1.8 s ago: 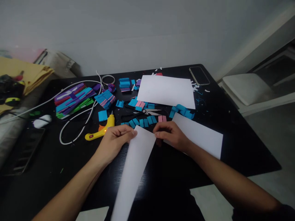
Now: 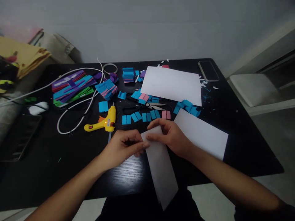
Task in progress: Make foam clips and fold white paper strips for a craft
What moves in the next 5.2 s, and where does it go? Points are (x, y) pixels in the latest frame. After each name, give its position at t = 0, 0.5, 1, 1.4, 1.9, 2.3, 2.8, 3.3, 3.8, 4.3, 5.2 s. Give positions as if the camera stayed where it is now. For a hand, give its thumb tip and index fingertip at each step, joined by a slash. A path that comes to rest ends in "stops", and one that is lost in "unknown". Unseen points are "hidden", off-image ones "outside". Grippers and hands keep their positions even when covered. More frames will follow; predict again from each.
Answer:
folded white paper strip: (160, 165) (161, 163) (162, 163) (163, 164) (164, 164) (164, 165) (163, 165) (159, 160) (158, 157) (159, 160) (144, 151)
left hand: (149, 143)/(142, 148) (147, 142)/(148, 132) (145, 143)/(147, 135) (144, 144)/(149, 135) (144, 144)/(148, 136) (144, 144)/(148, 137) (146, 139)/(142, 147) (142, 134)/(138, 143) (140, 134)/(136, 143) (134, 144)/(131, 147) (125, 143)/(123, 148)
right hand: (146, 138)/(149, 129) (148, 138)/(150, 131) (148, 139)/(150, 132) (148, 140)/(150, 134) (148, 140)/(150, 134) (148, 142)/(150, 134) (146, 141)/(149, 134) (152, 128)/(153, 124) (151, 129)/(151, 130) (143, 144)/(146, 144) (154, 149)/(150, 150)

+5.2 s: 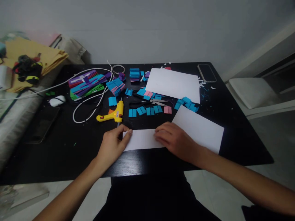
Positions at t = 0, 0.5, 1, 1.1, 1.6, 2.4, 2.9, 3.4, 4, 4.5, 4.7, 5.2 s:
left hand: (132, 131)/(129, 136) (140, 145)/(145, 140) (142, 146)/(147, 138) (142, 146)/(147, 136) (142, 147)/(149, 133) (144, 146)/(150, 130) (146, 146)/(150, 130) (129, 147)/(129, 130) (128, 147)/(127, 131) (128, 147)/(126, 131) (129, 146)/(126, 131) (140, 147)/(139, 131)
right hand: (157, 137)/(153, 138) (158, 145)/(153, 145) (157, 146)/(152, 144) (156, 145)/(152, 143) (162, 143)/(156, 129) (170, 140)/(164, 135) (159, 141)/(152, 137) (159, 140)/(153, 137) (153, 141)/(145, 135) (166, 139)/(162, 132) stops

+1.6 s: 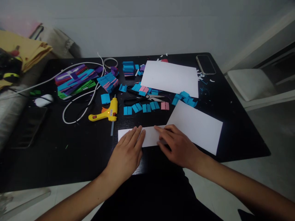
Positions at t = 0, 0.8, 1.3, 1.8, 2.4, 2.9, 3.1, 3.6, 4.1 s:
left hand: (139, 146)/(146, 132) (141, 145)/(147, 128) (143, 144)/(147, 128) (125, 147)/(125, 129) (124, 146)/(123, 130) (124, 146)/(121, 130) (125, 146)/(121, 130) (137, 147)/(135, 130) (151, 150)/(146, 131)
right hand: (159, 141)/(153, 127) (168, 138)/(161, 133) (156, 139)/(149, 135) (156, 138)/(150, 135) (150, 139)/(142, 133) (164, 136)/(160, 130) stops

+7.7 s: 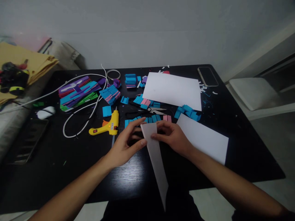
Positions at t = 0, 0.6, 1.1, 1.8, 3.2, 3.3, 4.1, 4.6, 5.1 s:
folded white paper strip: (157, 161) (165, 160) (150, 134) (153, 130) (164, 164) (165, 165) (147, 152) (148, 149) (148, 149)
left hand: (146, 140)/(146, 120) (146, 142)/(142, 127) (138, 133)/(134, 126) (134, 130)/(132, 119) (140, 137)/(139, 139) (140, 136)/(139, 139) (124, 144)/(121, 149) (124, 143)/(122, 148) (119, 143)/(119, 141)
right hand: (151, 137)/(154, 131) (153, 134)/(157, 131) (184, 111)/(166, 118) (167, 132)/(168, 122) (139, 140)/(139, 146) (139, 140)/(139, 146) (169, 140)/(169, 144) (169, 137)/(169, 141) (168, 136)/(167, 134)

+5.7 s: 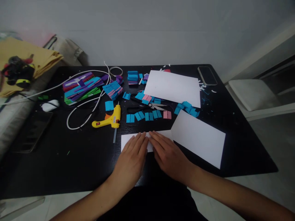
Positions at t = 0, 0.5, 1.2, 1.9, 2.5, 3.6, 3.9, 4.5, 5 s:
folded white paper strip: (147, 141) (147, 142) (146, 143) (146, 142) (148, 141) (149, 142) (148, 140) (145, 138) (147, 166)
left hand: (142, 152)/(151, 138) (141, 150)/(149, 138) (134, 150)/(133, 137) (133, 150)/(132, 138) (133, 149)/(131, 137) (134, 145)/(132, 132) (132, 143)/(131, 138) (135, 144)/(134, 146) (143, 143)/(145, 135)
right hand: (156, 148)/(146, 137) (166, 144)/(156, 135) (142, 135)/(144, 138) (156, 130)/(161, 137) (169, 127)/(175, 135) (165, 132)/(164, 130) (167, 128)/(168, 125) (164, 128)/(167, 125) (152, 132)/(155, 130)

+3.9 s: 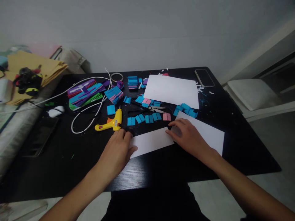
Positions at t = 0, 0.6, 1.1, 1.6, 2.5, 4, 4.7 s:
folded white paper strip: (149, 142) (146, 140) (148, 166) (154, 170) (153, 163) stops
left hand: (134, 146)/(132, 140) (136, 146)/(136, 148) (143, 144)/(145, 137) (143, 133)/(141, 137) (145, 147)/(147, 134) (148, 154)/(149, 136) (148, 152)/(148, 134)
right hand: (167, 130)/(168, 127) (164, 130)/(166, 126) (152, 133)/(155, 132) (154, 136)/(153, 133) (156, 145)/(148, 135) (155, 147)/(148, 132) (155, 148)/(148, 132)

